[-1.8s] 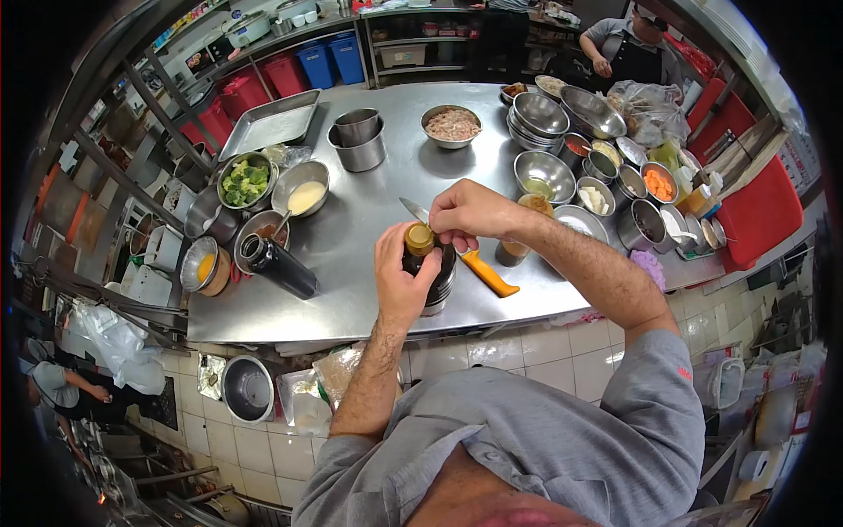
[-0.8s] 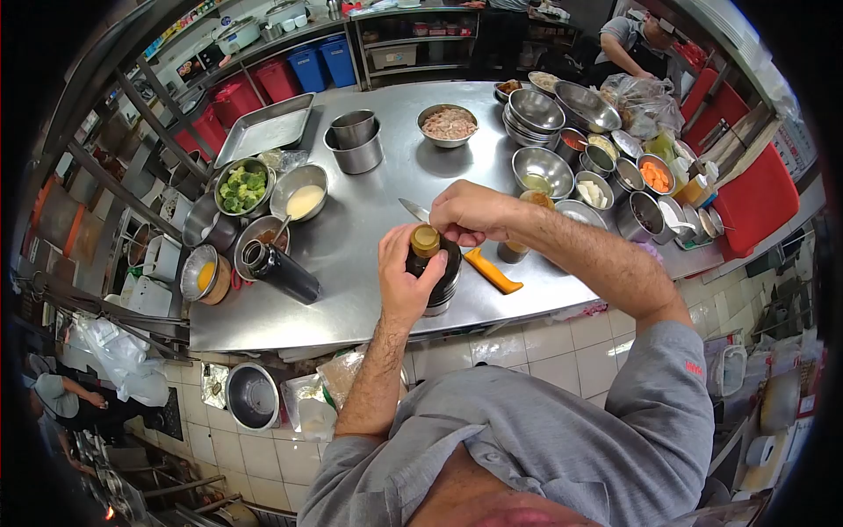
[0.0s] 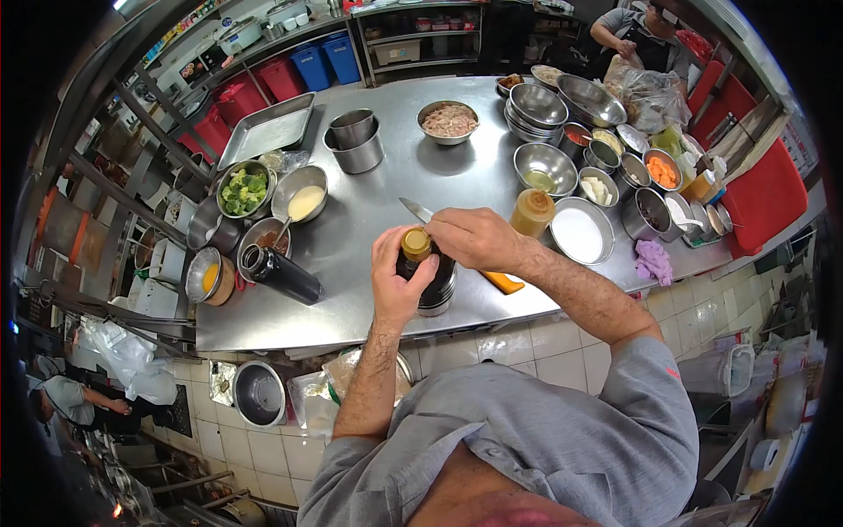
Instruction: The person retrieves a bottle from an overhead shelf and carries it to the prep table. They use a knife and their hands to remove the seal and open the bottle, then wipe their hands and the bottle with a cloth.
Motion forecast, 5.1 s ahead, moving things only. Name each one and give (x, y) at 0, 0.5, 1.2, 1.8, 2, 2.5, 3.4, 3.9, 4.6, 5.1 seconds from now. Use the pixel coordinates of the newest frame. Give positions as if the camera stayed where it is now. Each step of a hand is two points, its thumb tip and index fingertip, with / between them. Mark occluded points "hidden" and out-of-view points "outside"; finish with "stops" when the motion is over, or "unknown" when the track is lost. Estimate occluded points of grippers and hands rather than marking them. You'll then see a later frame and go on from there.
large dark sauce bottle with gold cap: (428, 274) (428, 272) (431, 271) (425, 254) (427, 255) (429, 253) (398, 270) (407, 263) stops
left hand: (433, 260)/(417, 230) (432, 260)/(416, 229) (430, 260)/(411, 231) (414, 241)/(412, 206) (414, 239)/(409, 206) (432, 228)/(396, 206) (358, 236)/(354, 243) (354, 233)/(361, 240) (360, 238)/(351, 244) (354, 250)/(360, 260)
right hand: (440, 239)/(433, 228) (439, 244)/(435, 231) (435, 242)/(435, 231) (424, 220)/(423, 207) (423, 223)/(428, 216) (432, 229)/(414, 202) (391, 244)/(380, 212) (375, 259)/(351, 214) (374, 257)/(356, 219) (376, 256)/(360, 216)

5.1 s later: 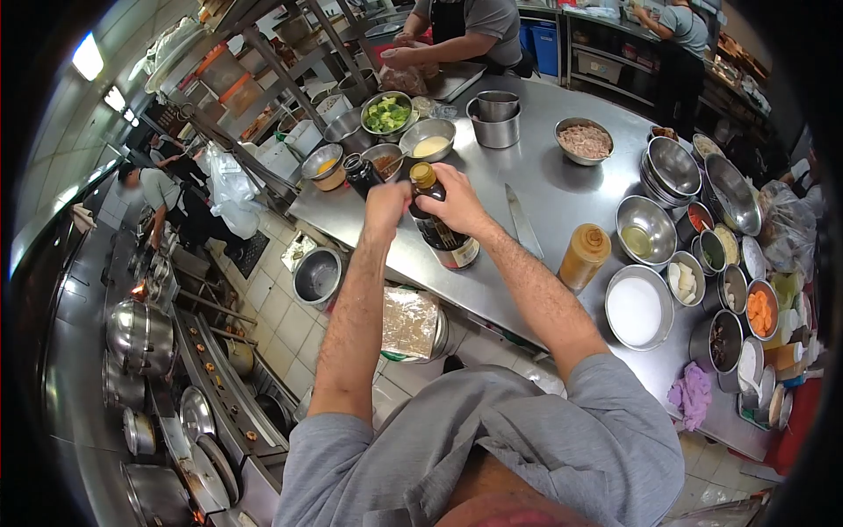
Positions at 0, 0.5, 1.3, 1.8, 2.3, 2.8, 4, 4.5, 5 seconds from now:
large dark sauce bottle with gold cap: (441, 224) (441, 222) (438, 223) (438, 222) (436, 223) (440, 223) (440, 233) (423, 225) (424, 223)
left hand: (408, 189)/(408, 198) (409, 176)/(408, 181) (408, 177)/(401, 179) (402, 178)/(402, 182) (398, 176)/(394, 177) (403, 185)/(406, 176) (406, 199)/(404, 181) (432, 223)/(419, 178) (446, 217)/(399, 182)
right hand: (420, 201)/(429, 168) (421, 204)/(429, 168) (415, 207)/(421, 169) (415, 207)/(422, 169) (414, 205)/(414, 173) (421, 213)/(415, 180) (418, 188)/(403, 193) (417, 185)/(407, 187) (417, 190)/(410, 196)

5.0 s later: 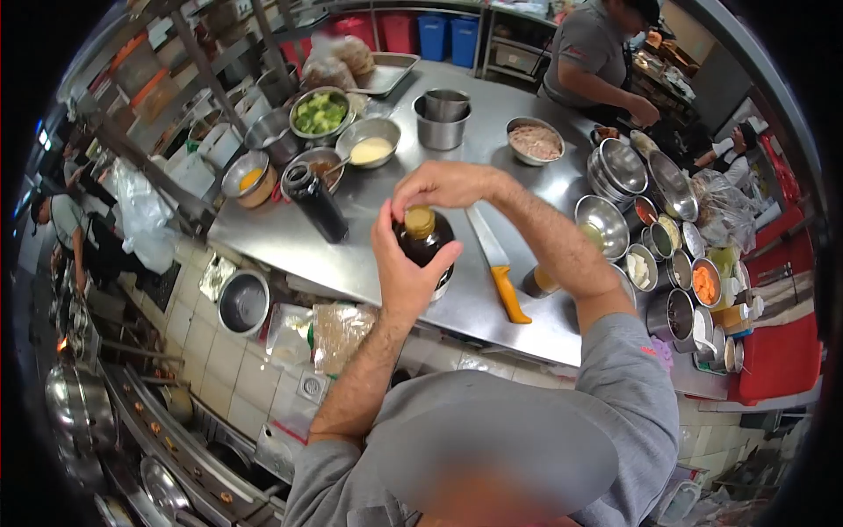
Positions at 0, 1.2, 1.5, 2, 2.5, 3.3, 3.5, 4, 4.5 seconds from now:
large dark sauce bottle with gold cap: (424, 253) (421, 233) (419, 232) (418, 235) (422, 236) (432, 234) (430, 212) (427, 227) (429, 230)
small plastic bottle seal: hidden hidden hidden hidden hidden hidden (399, 263) (464, 210) (457, 186)
left hand: (451, 245)/(388, 204) (433, 216)/(414, 179) (434, 219)/(422, 181) (431, 212)/(414, 178) (445, 251)/(411, 189) (456, 255)/(410, 206) (450, 239)/(401, 197) (445, 209)/(434, 167) (445, 208)/(430, 174)
right hand: (412, 213)/(402, 221) (434, 179)/(420, 172) (429, 179)/(420, 173) (431, 220)/(440, 214) (437, 211)/(446, 201) (445, 213)/(453, 214) (404, 265)/(407, 260) (458, 220)/(452, 207) (445, 186)/(443, 181)

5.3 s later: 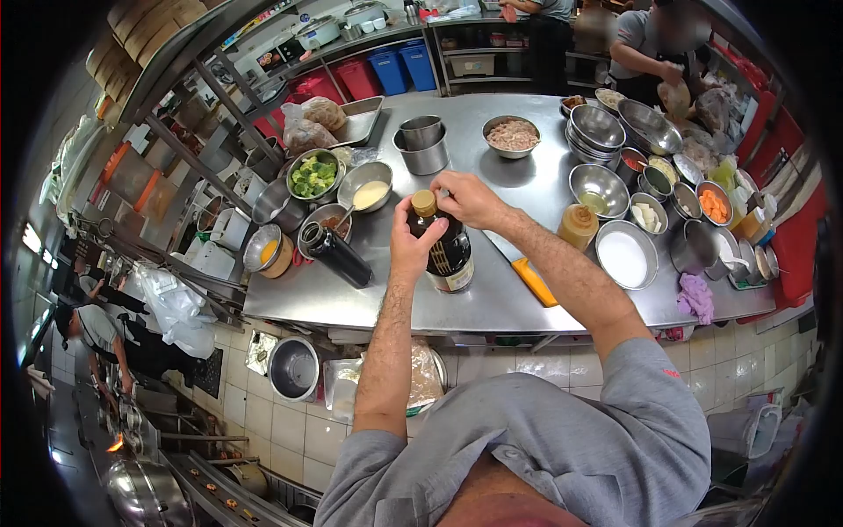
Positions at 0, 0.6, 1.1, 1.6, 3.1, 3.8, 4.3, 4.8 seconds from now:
large dark sauce bottle with gold cap: (444, 246) (438, 249) (435, 262) (436, 258) (436, 258) (436, 258) (427, 276) (424, 277)
purple cloth: (695, 298) (695, 298) (695, 298) (695, 298) (709, 332) (489, 296) (437, 264) (440, 265)
small plastic bottle seal: (443, 194) hidden hidden (501, 306) (539, 333) hidden hidden hidden
right hand: (437, 197)/(435, 190) (432, 224)/(439, 198) (435, 237)/(437, 216) (515, 298)/(492, 275) (742, 303)/(734, 295) (503, 264)/(505, 239) (430, 237)/(431, 227) (425, 242)/(430, 231)

